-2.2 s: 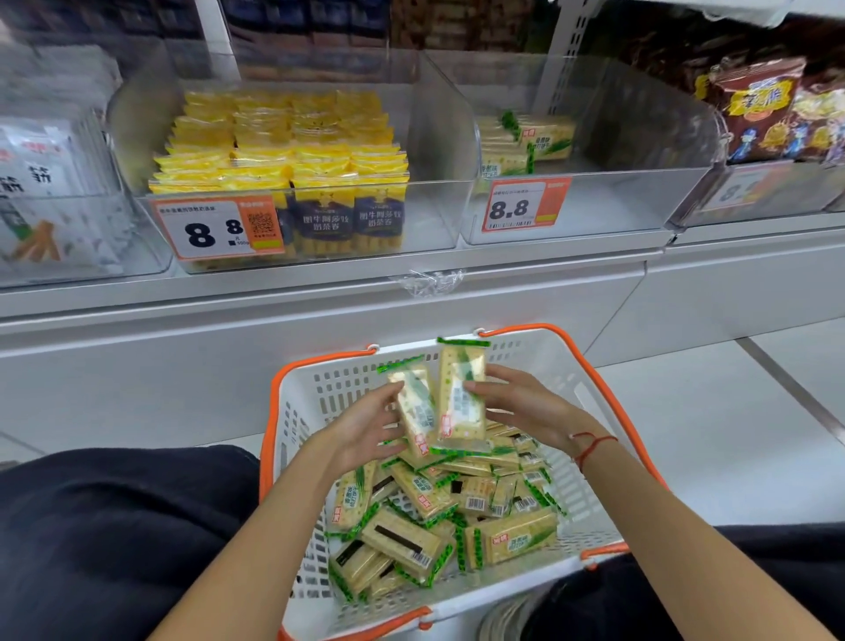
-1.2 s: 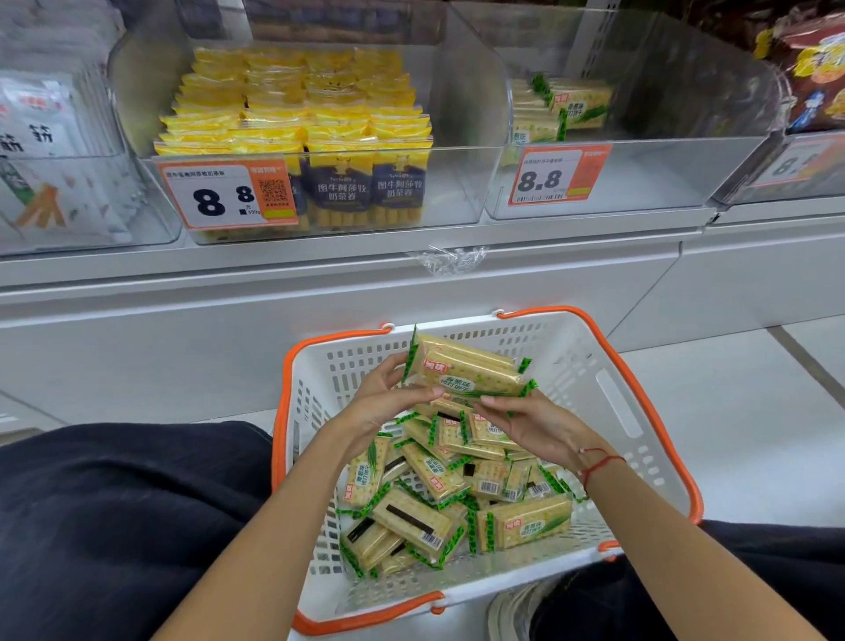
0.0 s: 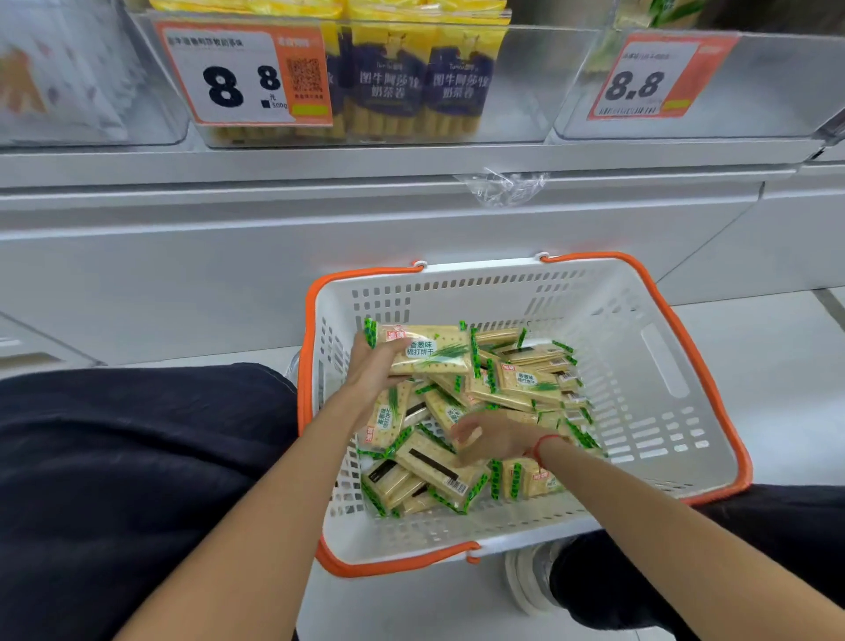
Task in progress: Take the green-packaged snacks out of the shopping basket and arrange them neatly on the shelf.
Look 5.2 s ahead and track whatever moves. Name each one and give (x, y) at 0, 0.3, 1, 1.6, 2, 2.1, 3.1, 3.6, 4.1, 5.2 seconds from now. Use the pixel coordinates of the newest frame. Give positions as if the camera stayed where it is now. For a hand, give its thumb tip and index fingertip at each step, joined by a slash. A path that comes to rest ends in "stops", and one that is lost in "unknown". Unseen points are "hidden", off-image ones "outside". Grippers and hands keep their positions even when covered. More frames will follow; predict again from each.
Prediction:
green-edged cracker pack stack: (422, 349) (429, 341) (406, 347) (449, 329) (486, 276) (500, 259) outside (643, 38) (621, 49) (625, 42)
green-edged cracker pack: (437, 467) (428, 461) (470, 377) hidden hidden hidden hidden hidden hidden hidden
left hand: (408, 343)/(377, 329) (396, 334)/(391, 331) (396, 337)/(377, 325) (453, 315)/(386, 310) (499, 257)/(429, 244) (507, 255)/(455, 238) outside (639, 45)/outside (615, 48)/(596, 5) (616, 11)/(609, 20)
right hand: (452, 461)/(448, 433) (447, 494)/(440, 445) (498, 373)/(481, 364) (477, 322)/(483, 294) (508, 278)/(490, 274) (531, 267)/(507, 255) outside (655, 53)/(649, 40) (633, 71)/(629, 8) (652, 60)/(633, 15)

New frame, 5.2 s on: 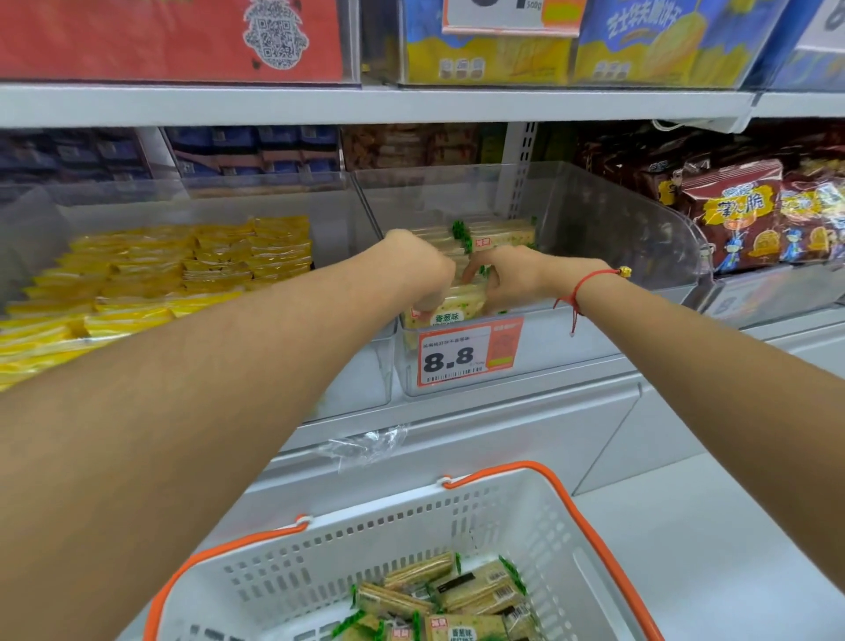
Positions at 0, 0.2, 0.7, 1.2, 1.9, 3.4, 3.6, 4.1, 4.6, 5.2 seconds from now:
green-edged cracker pack stack: outside outside outside outside outside outside outside outside outside (297, 614)
left hand: (427, 293)/(433, 290) (428, 291)/(423, 285) (364, 418)/(390, 389) outside/(303, 633) outside outside outside outside outside (255, 640)/(249, 634)
right hand: (481, 312)/(460, 276) (489, 310)/(473, 272) (470, 427)/(466, 413) outside outside outside outside outside/(294, 633) outside/(298, 621) outside

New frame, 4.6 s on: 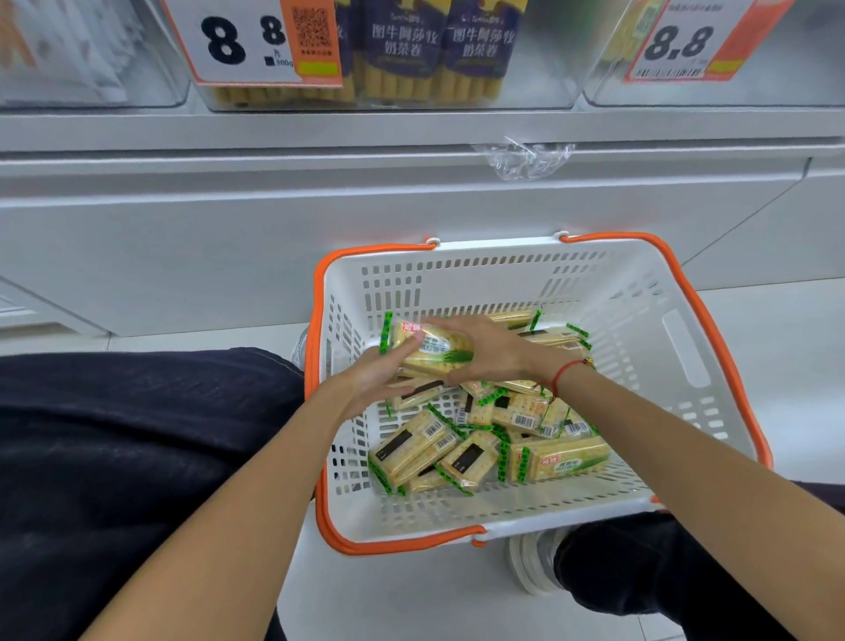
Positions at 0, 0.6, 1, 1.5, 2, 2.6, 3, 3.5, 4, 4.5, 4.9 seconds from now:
green-edged cracker pack stack: (429, 349) (403, 323) (400, 325) (448, 330) (536, 258) outside outside outside outside outside outside
green-edged cracker pack: (412, 448) (405, 455) (457, 407) (479, 336) hidden hidden hidden hidden hidden hidden hidden
left hand: (433, 331)/(421, 346) (394, 320)/(377, 324) (386, 318)/(388, 317) (413, 296)/(432, 308) (555, 252)/(515, 226) outside outside outside outside outside outside
right hand: (440, 379)/(427, 315) (425, 455)/(410, 427) (479, 398)/(484, 399) (503, 332)/(489, 331) (568, 270)/(569, 180) outside outside (752, 1)/outside outside outside outside

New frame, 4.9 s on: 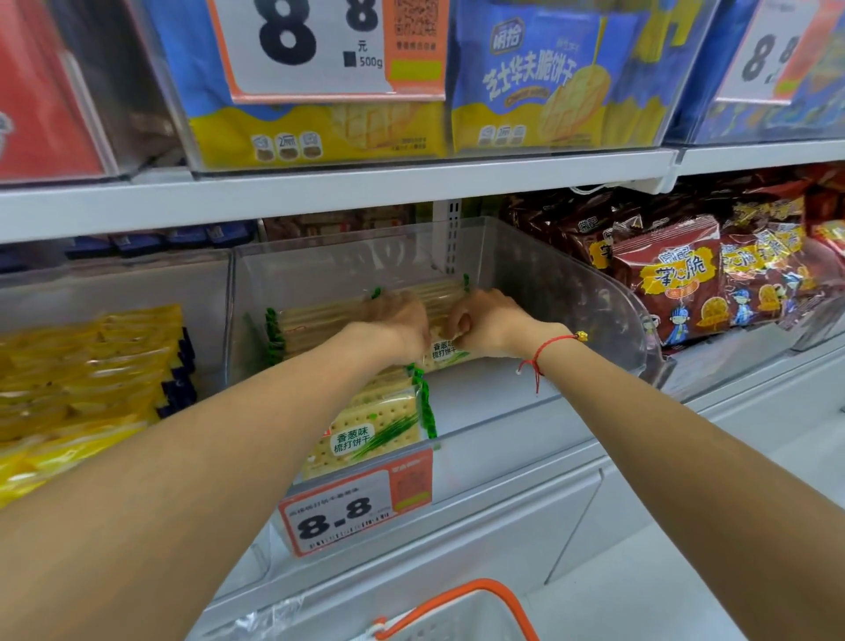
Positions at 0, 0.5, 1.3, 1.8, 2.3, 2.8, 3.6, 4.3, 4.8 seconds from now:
left hand: (424, 338)/(422, 340) (403, 335)/(423, 326) outside outside outside outside outside outside outside
right hand: (461, 339)/(444, 340) (473, 361)/(467, 350) outside outside outside outside outside outside outside

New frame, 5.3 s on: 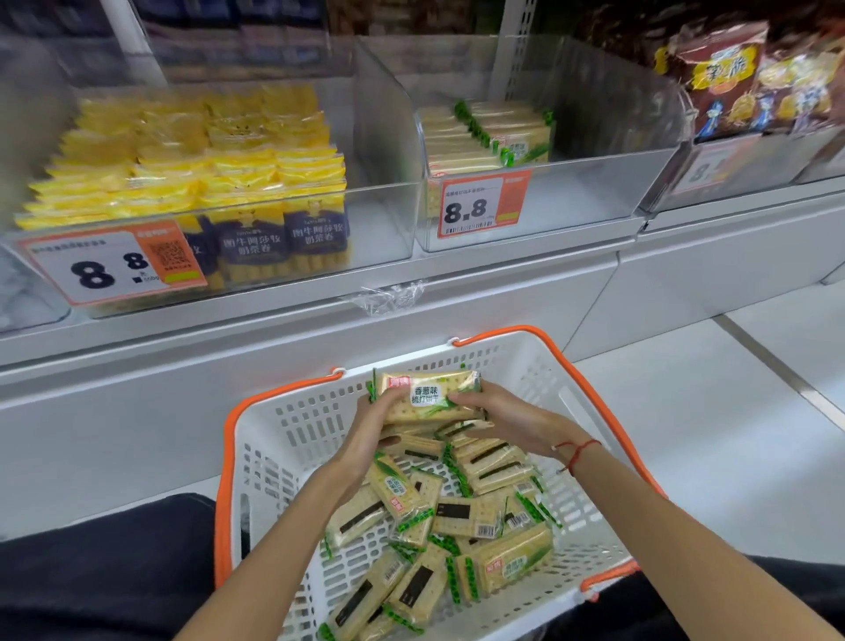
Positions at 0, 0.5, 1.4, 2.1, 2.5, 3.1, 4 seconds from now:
green-edged cracker pack stack: (426, 397) (538, 233) (543, 157) (537, 156) (537, 161) (544, 146) (544, 146)
left hand: (412, 381)/(415, 383) (524, 263)/(493, 218) (528, 165)/(499, 145) (524, 140)/(529, 140) (520, 136)/(527, 139) (523, 104)/(533, 99) (365, 484)/(361, 489)
right hand: (441, 394)/(439, 383) (580, 254)/(555, 202) (562, 163)/(553, 132) (551, 160)/(550, 123) (545, 160)/(547, 150) (568, 140)/(571, 133) (451, 497)/(454, 510)

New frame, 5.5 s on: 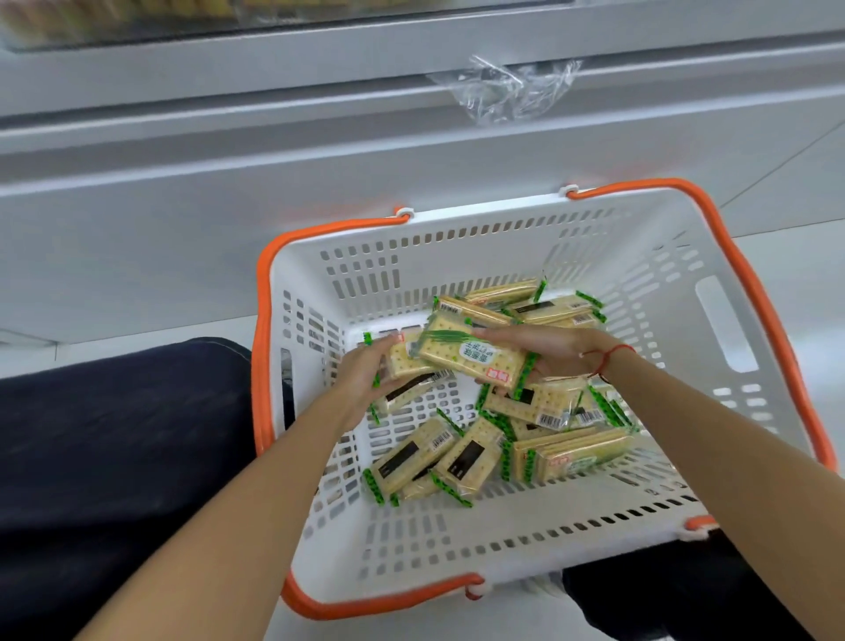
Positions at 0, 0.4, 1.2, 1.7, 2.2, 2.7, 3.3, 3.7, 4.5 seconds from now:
green-edged cracker pack stack: (403, 354) (426, 353) (441, 341) (425, 337) (405, 340) (413, 349) (458, 315) (435, 328) outside
green-edged cracker pack: (471, 352) (475, 329) hidden hidden hidden hidden hidden hidden hidden
green-edged cracker pack: (531, 402) (531, 402) (526, 402) (507, 370) (486, 320) (452, 314) hidden hidden hidden
left hand: (402, 339)/(403, 347) (412, 340)/(418, 340) (441, 344)/(418, 347) (414, 340)/(384, 332) (387, 340)/(384, 324) (377, 345)/(388, 335) (461, 312)/(445, 306) (429, 322)/(414, 304) outside
right hand: (473, 334)/(461, 352) (484, 326)/(475, 338) (485, 352)/(492, 370) (516, 397)/(521, 358) (499, 317)/(480, 319) (461, 297)/(460, 309) (476, 266)/(498, 278) (442, 318)/(446, 317) outside

